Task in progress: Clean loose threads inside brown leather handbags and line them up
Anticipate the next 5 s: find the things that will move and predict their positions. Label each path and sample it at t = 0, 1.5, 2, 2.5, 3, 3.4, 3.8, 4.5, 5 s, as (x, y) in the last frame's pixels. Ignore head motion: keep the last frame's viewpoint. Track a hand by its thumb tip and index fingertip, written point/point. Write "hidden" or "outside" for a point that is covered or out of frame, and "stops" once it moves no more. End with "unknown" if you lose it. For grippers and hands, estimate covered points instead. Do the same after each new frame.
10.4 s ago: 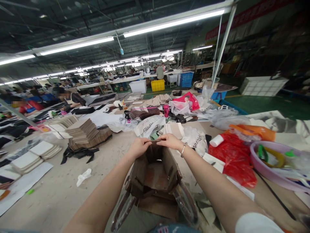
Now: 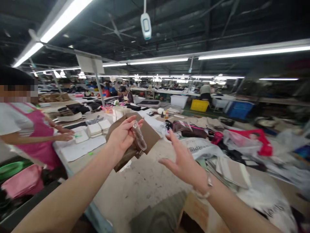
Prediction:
brown leather handbag: (133, 139) (238, 198) outside outside outside outside outside outside outside
right hand: (163, 159)/(171, 133) outside outside outside outside (280, 228)/(266, 206) (254, 208)/(255, 207) (252, 198)/(255, 200) (252, 197)/(254, 199)

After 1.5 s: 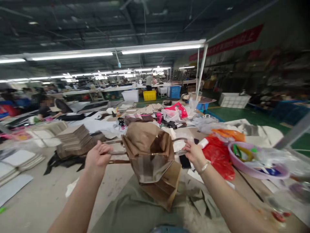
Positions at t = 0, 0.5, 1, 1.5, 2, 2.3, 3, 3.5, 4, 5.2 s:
brown leather handbag: (149, 155) (157, 156) (163, 165) (163, 171) (163, 169) (163, 168) (165, 168) (164, 167) stops
right hand: (189, 137)/(189, 142) (196, 133)/(196, 135) (196, 209)/(196, 207) (200, 223)/(197, 217) (162, 158)/(156, 151) (158, 155)/(159, 154) (158, 150)/(161, 150) (158, 150)/(161, 150) (157, 150)/(157, 146) (157, 150)/(159, 149)

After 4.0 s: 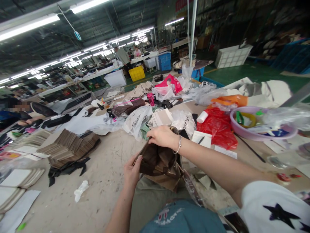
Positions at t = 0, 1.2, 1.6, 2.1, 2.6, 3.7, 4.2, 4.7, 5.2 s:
brown leather handbag: (161, 159) (158, 159) (158, 157) (158, 157) (158, 157) (160, 155) (161, 156) (159, 153) (161, 152)
left hand: (141, 156)/(141, 152) (147, 160)/(147, 150) (147, 144)/(146, 149) (147, 145)/(146, 150) (151, 149)/(151, 144) (159, 139)/(159, 134) (156, 132)/(156, 136) (155, 131)/(155, 132) (139, 136)/(138, 138)
right hand: (149, 142)/(149, 137) (149, 142)/(152, 139) (156, 137)/(155, 133) (157, 132)/(157, 131) (156, 131)/(157, 131) (160, 128)/(161, 129) (160, 129)/(160, 129) (177, 159)/(182, 130) (191, 138)/(183, 132)

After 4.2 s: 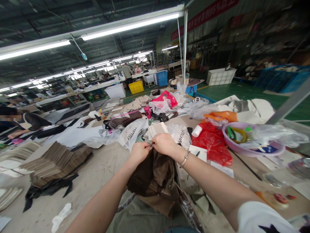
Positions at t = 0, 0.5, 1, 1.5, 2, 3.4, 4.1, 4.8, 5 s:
brown leather handbag: (154, 175) (153, 171) (155, 170) (153, 173) (152, 177) (150, 178) (150, 179) (148, 181) (148, 181)
left hand: (151, 148)/(150, 152) (149, 146)/(150, 148) (132, 152)/(131, 154) (137, 159)/(135, 149) (146, 151)/(143, 151) (143, 145)/(141, 148) stops
right hand: (154, 144)/(155, 144) (170, 179)/(174, 148) (184, 156)/(176, 149) (171, 151)/(166, 148) (164, 156)/(161, 146) (160, 152)/(156, 145) (157, 145)/(158, 146) (150, 145)/(150, 145) (150, 144)/(151, 146)

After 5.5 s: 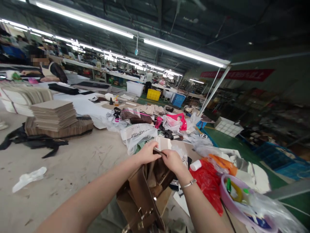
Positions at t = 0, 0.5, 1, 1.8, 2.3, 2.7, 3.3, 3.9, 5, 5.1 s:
brown leather handbag: (146, 191) (153, 187) (157, 194) (157, 191) (155, 192) (155, 192) (149, 192) (156, 198) stops
left hand: (159, 154)/(159, 147) (140, 157)/(152, 142) (161, 165)/(160, 166) (162, 158)/(158, 159) (162, 159)/(159, 160) (161, 159)/(159, 160) (142, 163)/(150, 159) (161, 168)/(162, 160) (158, 171)/(157, 155) (154, 172)/(153, 159)
right hand: (162, 154)/(160, 155) (168, 160)/(168, 163) (172, 167)/(171, 169) (169, 169)/(169, 173) (167, 175)/(167, 165) (164, 163)/(164, 162) (167, 164)/(168, 167) (169, 166)/(168, 167) (164, 162)/(162, 161) (164, 161)/(163, 161)

